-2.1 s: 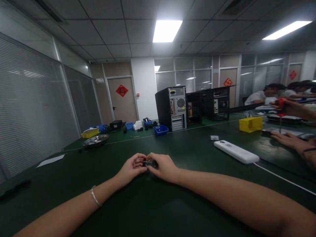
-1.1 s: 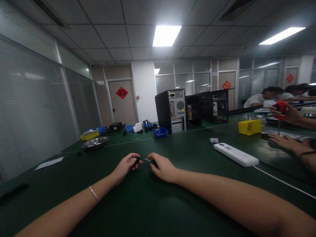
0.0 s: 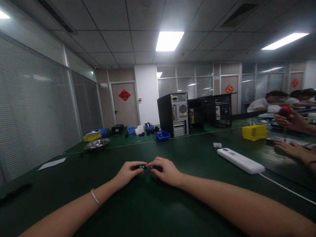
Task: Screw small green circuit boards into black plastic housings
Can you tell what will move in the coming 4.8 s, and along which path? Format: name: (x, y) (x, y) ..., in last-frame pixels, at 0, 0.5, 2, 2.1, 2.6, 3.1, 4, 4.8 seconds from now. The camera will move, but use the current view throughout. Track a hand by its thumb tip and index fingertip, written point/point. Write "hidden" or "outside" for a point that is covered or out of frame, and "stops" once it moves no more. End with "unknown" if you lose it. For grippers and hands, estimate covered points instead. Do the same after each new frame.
left hand: (144, 171)/(148, 164) (144, 168)/(148, 164) (144, 167)/(148, 166) (144, 167)/(148, 166) (144, 167)/(148, 166) (144, 166)/(147, 163) (140, 163)/(140, 159) (143, 166)/(145, 163)

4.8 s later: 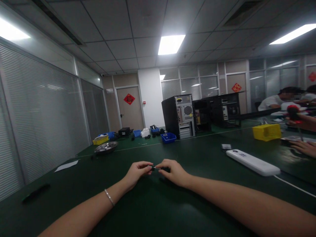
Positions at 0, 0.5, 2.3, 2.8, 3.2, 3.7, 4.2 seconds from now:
right hand: (160, 172)/(155, 168) (160, 173)/(154, 169) (158, 189)/(158, 176) (162, 172)/(158, 168) (159, 170)/(157, 169) (158, 176)/(156, 174) (159, 175)/(157, 172)

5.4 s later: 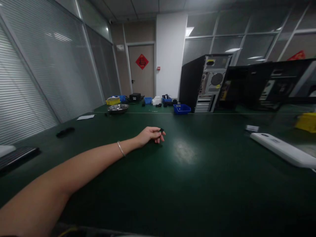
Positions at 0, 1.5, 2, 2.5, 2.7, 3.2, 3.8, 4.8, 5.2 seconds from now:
small black plastic housing with green circuit board: (161, 131) (163, 143) (163, 143) (163, 143) (163, 142) (160, 145) (162, 149) (157, 135) (158, 137)
small screwdriver with dark green handle: hidden hidden hidden (217, 113) (194, 136) (188, 139) (177, 144) (172, 137) (173, 139)

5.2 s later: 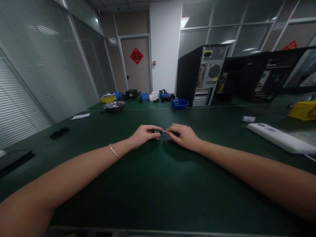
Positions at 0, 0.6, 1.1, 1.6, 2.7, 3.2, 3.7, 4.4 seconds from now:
small black plastic housing with green circuit board: (157, 132) (159, 132) (159, 132) (160, 133) (152, 128) (159, 131) stops
left hand: (161, 135)/(163, 130) (160, 133)/(163, 130) (159, 133)/(162, 130) (160, 134)/(163, 131) (159, 131)/(157, 127) (161, 134)/(163, 130) stops

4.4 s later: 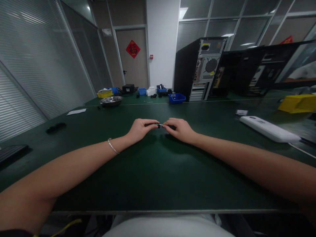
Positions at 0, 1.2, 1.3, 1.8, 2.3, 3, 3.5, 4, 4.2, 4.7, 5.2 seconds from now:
small black plastic housing with green circuit board: (157, 126) (157, 126) (158, 126) (158, 126) (158, 126) (155, 128) (155, 133) (156, 130) (155, 128) (157, 126) (157, 126)
left hand: (158, 126)/(160, 123) (158, 127)/(160, 124) (158, 127)/(160, 124) (158, 127)/(160, 124) (159, 127)/(161, 123) (156, 125)/(160, 126) (159, 128)/(161, 130) (161, 137)/(163, 129) (159, 134)/(162, 127) (158, 129)/(161, 124) (158, 128)/(160, 124)

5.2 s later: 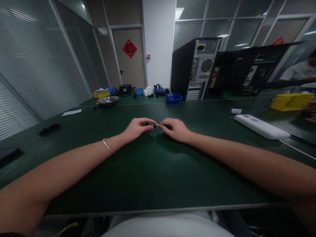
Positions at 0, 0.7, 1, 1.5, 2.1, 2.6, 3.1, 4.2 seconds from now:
small black plastic housing with green circuit board: (154, 126) (154, 126) (154, 127) (151, 129) (152, 131) (152, 133) (151, 129) (155, 125)
left hand: (154, 128)/(157, 123) (154, 128)/(157, 123) (154, 128)/(157, 124) (153, 127)/(157, 128) (155, 131)/(159, 135) (156, 129)/(156, 130) (155, 136)/(156, 127) (159, 134)/(156, 123)
right hand: (162, 127)/(159, 128) (161, 128)/(158, 129) (161, 128)/(158, 129) (162, 125)/(159, 126) (161, 127)/(158, 129) (160, 129)/(158, 127) (160, 136)/(158, 132) (158, 129)/(156, 123)

